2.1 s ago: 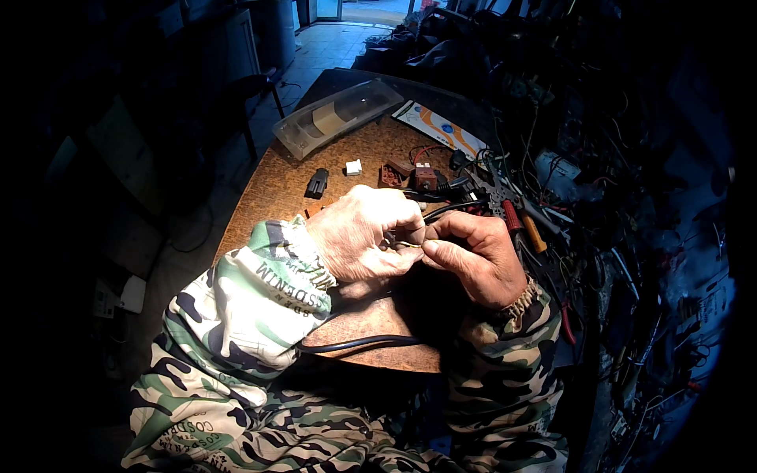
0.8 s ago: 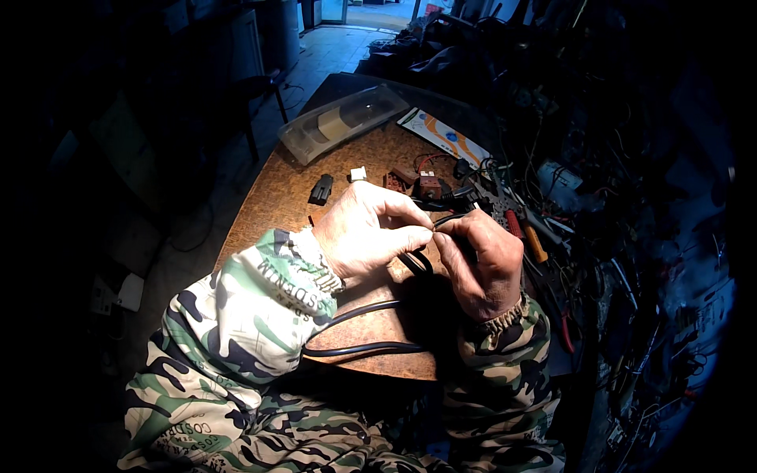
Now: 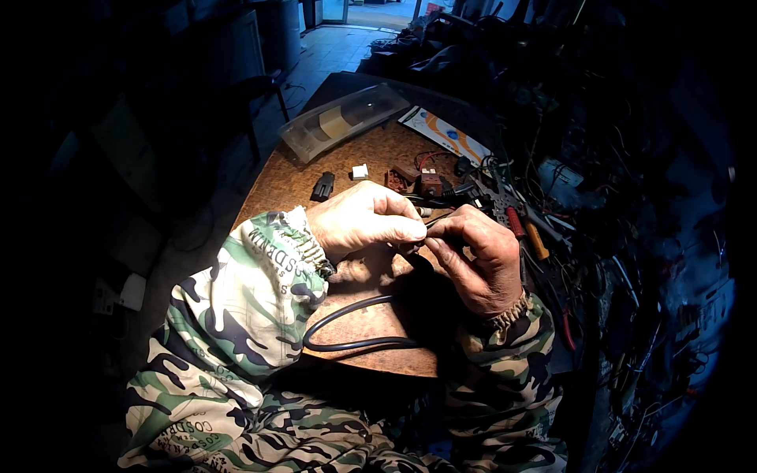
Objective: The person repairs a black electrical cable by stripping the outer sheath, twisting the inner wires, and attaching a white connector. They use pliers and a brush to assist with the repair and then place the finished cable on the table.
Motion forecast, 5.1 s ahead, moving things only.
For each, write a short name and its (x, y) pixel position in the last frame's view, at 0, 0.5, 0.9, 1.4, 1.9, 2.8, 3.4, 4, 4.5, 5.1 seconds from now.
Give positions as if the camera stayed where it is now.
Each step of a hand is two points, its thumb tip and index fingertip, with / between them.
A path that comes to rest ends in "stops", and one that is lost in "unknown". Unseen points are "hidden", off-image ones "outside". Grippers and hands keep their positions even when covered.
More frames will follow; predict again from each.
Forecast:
black electrical cable: (388, 298) (386, 296) (387, 288) (392, 276) (386, 284) (389, 293) (378, 300) (387, 297) (388, 296) (401, 290)
left hand: (421, 230)/(419, 240) (420, 257)/(415, 248) (419, 245)/(416, 238) (419, 236)/(414, 224) (415, 241)/(412, 229) (419, 236)/(423, 230) (424, 226)/(420, 233) (433, 227)/(426, 223) (432, 229)/(433, 221) (422, 226)/(426, 209)
right hand: (430, 243)/(433, 233) (433, 250)/(437, 245) (435, 243)/(436, 245) (433, 241)/(436, 230) (432, 241)/(431, 228) (433, 236)/(436, 227) (429, 239)/(432, 230) (444, 234)/(437, 236) (444, 231)/(437, 233) (444, 216)/(434, 221)

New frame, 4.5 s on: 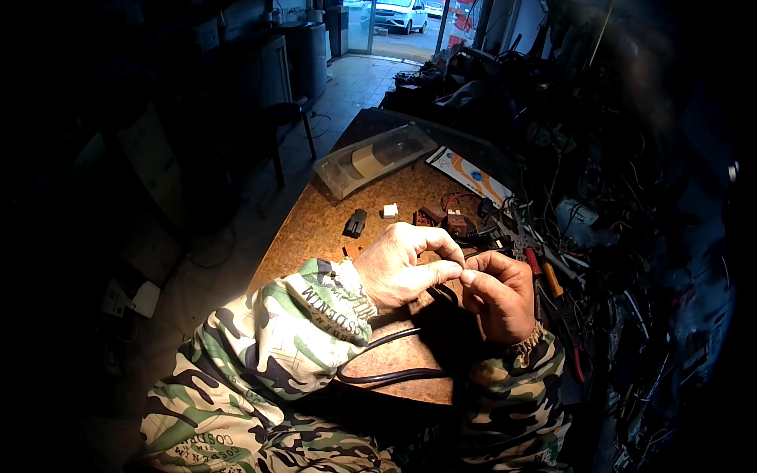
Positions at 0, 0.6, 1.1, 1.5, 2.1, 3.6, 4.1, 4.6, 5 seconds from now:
black electrical cable: (414, 330) (426, 325) (427, 325) (424, 306) (449, 307) (454, 312) (465, 322) (459, 318) (460, 318)
metal wire stripper pliers: (520, 244) (520, 244) (520, 244) (520, 244) (534, 251) (507, 296) (502, 297) (492, 299) (527, 282)
left hand: (458, 271)/(459, 264) (449, 267)/(452, 252) (444, 265)/(446, 256) (435, 248)/(431, 243) (447, 271)/(455, 244) (458, 281)/(468, 229) (464, 291)/(480, 235) (466, 294)/(476, 238) (470, 286)/(470, 241)
right hand: (469, 273)/(462, 275) (469, 260)/(459, 263) (458, 262)/(449, 262) (468, 254)/(496, 231) (535, 280)/(563, 241) (513, 338)/(548, 279) (500, 345)/(546, 285) (498, 341)/(533, 285) (515, 325)/(540, 288)

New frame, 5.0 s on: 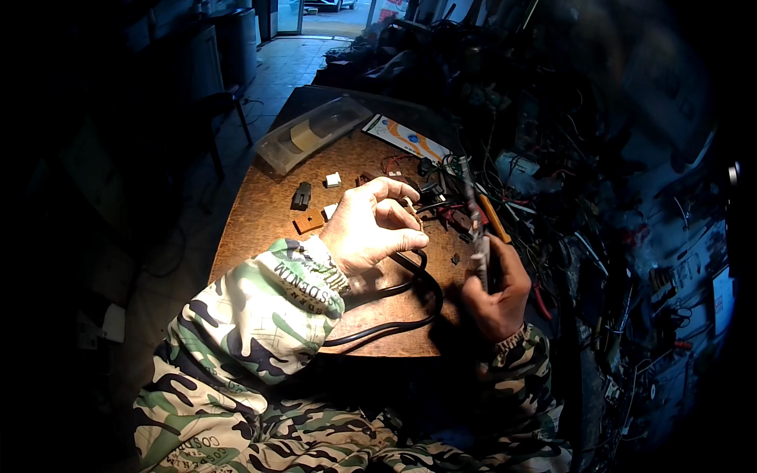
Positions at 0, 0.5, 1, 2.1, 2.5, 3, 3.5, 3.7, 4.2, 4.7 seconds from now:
black electrical cable: (418, 274) (407, 267) (398, 282) (409, 260) (410, 261) (407, 260) (401, 244) stops
metal wire stripper pliers: (477, 232) (480, 221) (483, 211) stops
white connector with metal terminals: (330, 212) (330, 212) (330, 212) (330, 212) (330, 212) (330, 212) (330, 212) (330, 212) (337, 205) (360, 181)
left hand: (422, 242)/(414, 201) (411, 228)/(410, 214) (402, 227)/(405, 219) (360, 181)/(359, 178) (401, 219)/(393, 207) (392, 197)/(390, 181) (313, 165)/(306, 161) (320, 188)/(314, 176) (335, 216)/(326, 197) (355, 184)/(354, 181)
right hand: (473, 275)/(490, 237) (436, 219)/(429, 181) (416, 229)/(418, 217) (435, 211)/(431, 217) (436, 208)/(430, 214) (416, 222)/(410, 199) (439, 197)/(434, 201) (435, 198)/(432, 205) (428, 206)/(426, 210) (428, 212)/(432, 213)

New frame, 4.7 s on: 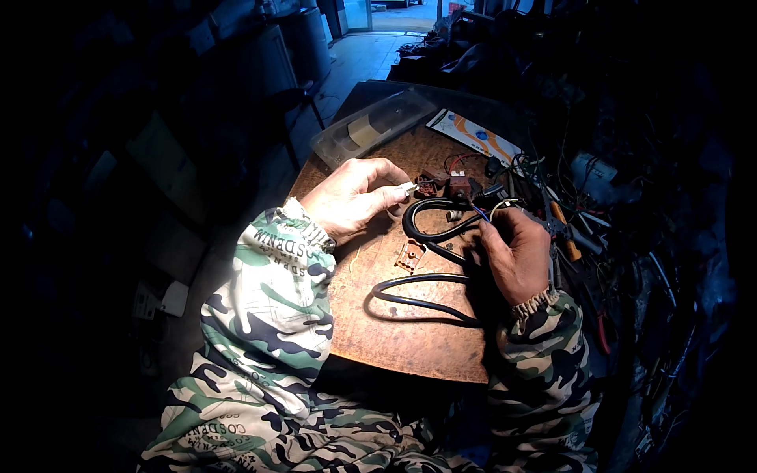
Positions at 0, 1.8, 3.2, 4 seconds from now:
black electrical cable: (453, 258) (448, 279) (409, 244) (409, 244)
white connector with metal terminals: (407, 189) (402, 173) (396, 160) (469, 185)
left hand: (404, 191)/(406, 186) (389, 175)/(397, 163) (389, 151)/(397, 143) (442, 202)/(458, 178)
right hand: (486, 223)/(492, 224) (441, 240)/(454, 230) (536, 333)/(544, 328) (655, 420)/(661, 410)

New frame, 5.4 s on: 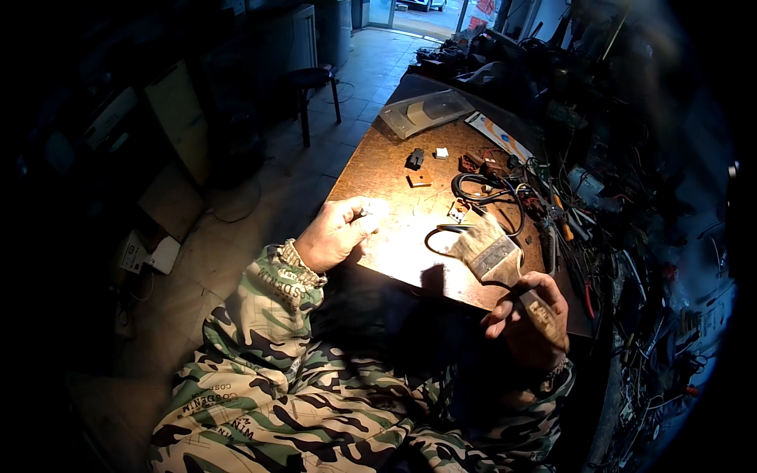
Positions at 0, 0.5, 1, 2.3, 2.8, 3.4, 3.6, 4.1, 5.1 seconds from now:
white connector with metal terminals: (368, 213) (384, 219) (380, 221) (408, 307) (381, 271) (383, 278) (376, 267) (378, 268) (389, 299)
wooden-handled paintbrush: (503, 270) (511, 283) (415, 272) (479, 271) (432, 314) (427, 326) (478, 311) (472, 309) (454, 257)
left hand: (385, 221)/(392, 211) (390, 229)/(397, 215) (389, 221)/(394, 212) (406, 317)/(414, 287) (372, 273)/(390, 258) (383, 276)/(393, 260) (379, 277)/(383, 257) (381, 277)/(388, 259) (392, 310)/(399, 292)
right hand: (543, 306)/(526, 281) (512, 274)/(514, 270) (412, 272)/(408, 238) (494, 276)/(493, 249) (435, 322)/(433, 282) (429, 326)/(429, 290) (472, 322)/(485, 276) (464, 321)/(475, 276) (448, 260)/(460, 234)

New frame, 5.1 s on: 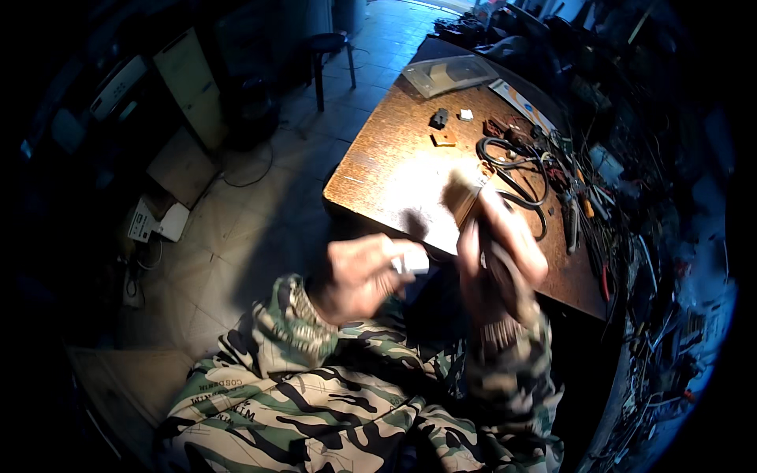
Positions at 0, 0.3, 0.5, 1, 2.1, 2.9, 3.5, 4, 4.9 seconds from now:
white connector with metal terminals: (412, 263) (392, 247) (395, 242) (418, 256) (423, 253) (458, 308) (431, 305) hidden hidden
wooden-handled paintbrush: (479, 219) (475, 193) (464, 194) stops
left hand: (415, 275)/(422, 255) (396, 261)/(403, 240) (395, 257)/(405, 238) (405, 252)/(424, 255) (417, 263)/(422, 246) (371, 322)/(364, 304) (376, 290)/(373, 287) (384, 329)/(381, 312) (374, 309)/(378, 311)
right hand: (474, 222)/(486, 194) (483, 205)/(468, 172) (480, 214)/(455, 194) (423, 272)/(432, 236) (423, 268)/(425, 241) (454, 318)/(460, 304) (430, 313)/(429, 305) (388, 332)/(389, 320) (379, 336)/(382, 328)

